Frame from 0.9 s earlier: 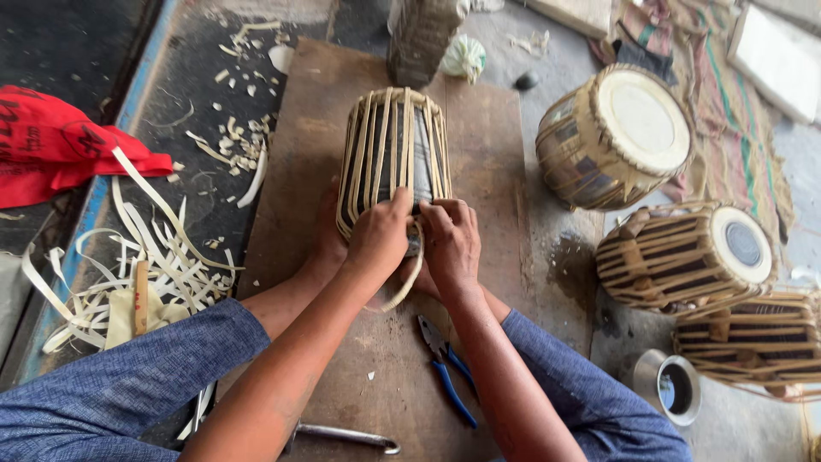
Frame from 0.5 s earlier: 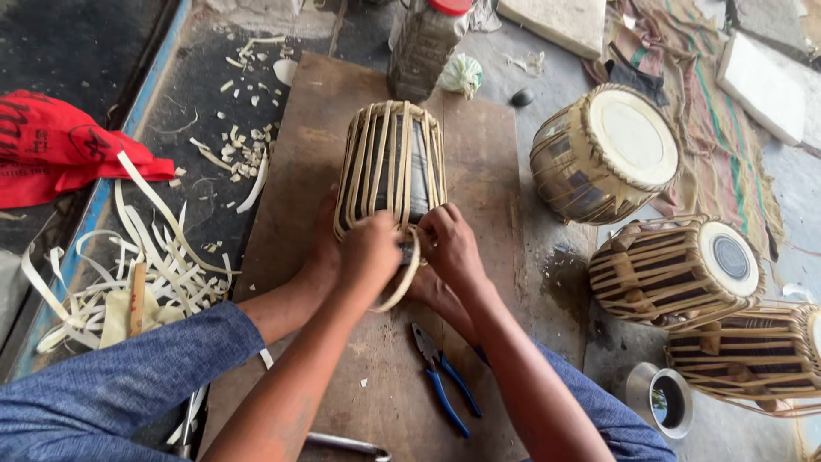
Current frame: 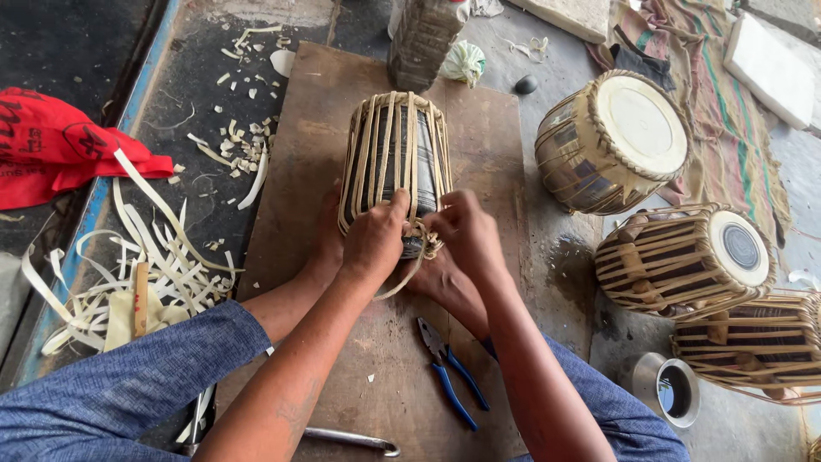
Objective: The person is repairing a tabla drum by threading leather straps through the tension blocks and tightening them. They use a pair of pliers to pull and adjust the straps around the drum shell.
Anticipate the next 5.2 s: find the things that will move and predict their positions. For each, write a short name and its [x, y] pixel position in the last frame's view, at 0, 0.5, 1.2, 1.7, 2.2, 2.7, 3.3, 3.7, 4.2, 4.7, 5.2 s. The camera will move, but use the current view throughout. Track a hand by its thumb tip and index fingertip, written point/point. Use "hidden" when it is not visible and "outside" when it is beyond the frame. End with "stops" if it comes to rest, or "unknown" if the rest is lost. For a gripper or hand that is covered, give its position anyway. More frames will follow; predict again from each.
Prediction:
black tabla drum with pale lacing: [395, 167] [395, 169] [398, 173] [396, 176] [402, 181] [395, 180] [403, 188] [420, 201] [410, 189] [411, 188] [411, 204]
tan leather lacing strap: [408, 276] [400, 284] [419, 234] [426, 212] [441, 362] [441, 329] [462, 339] [291, 246] [279, 231] [296, 229] [438, 351]
left hand: [405, 217]/[403, 204] [417, 228]/[419, 220] [407, 243]/[411, 238] [441, 199]/[440, 209] [413, 216]/[403, 186] [393, 219]/[399, 189] [426, 290]/[437, 272] [368, 249]/[375, 239] [357, 223]/[362, 222] [373, 233]/[371, 231] [361, 272]/[384, 203]
right hand: [436, 219]/[448, 212] [428, 223]/[441, 194] [435, 214]/[417, 211] [415, 235]/[425, 238] [431, 213]/[413, 201] [405, 248]/[429, 197] [518, 369]/[531, 359] [424, 278]/[432, 277] [417, 295]/[421, 295] [412, 284]/[420, 281] [408, 280]/[438, 232]

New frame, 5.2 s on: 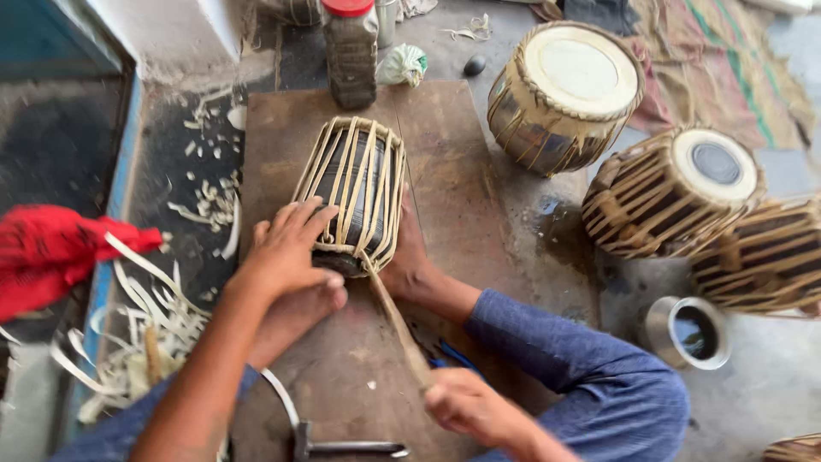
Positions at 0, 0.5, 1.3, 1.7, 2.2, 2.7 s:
black tabla drum with pale lacing: [350, 194] [349, 212] [326, 190] [333, 189] stops
tan leather lacing strap: [395, 318] [305, 299] [326, 230] [335, 229] [338, 226] [343, 237]
left hand: [333, 266]/[334, 200] [324, 265]/[291, 224] [318, 226]/[313, 225] [322, 220]/[320, 221] [324, 218]/[325, 219] [337, 228]/[335, 230]
right hand: [352, 261]/[365, 211] [307, 351]/[329, 359] [385, 231]/[388, 225] [398, 253]/[400, 248] stops

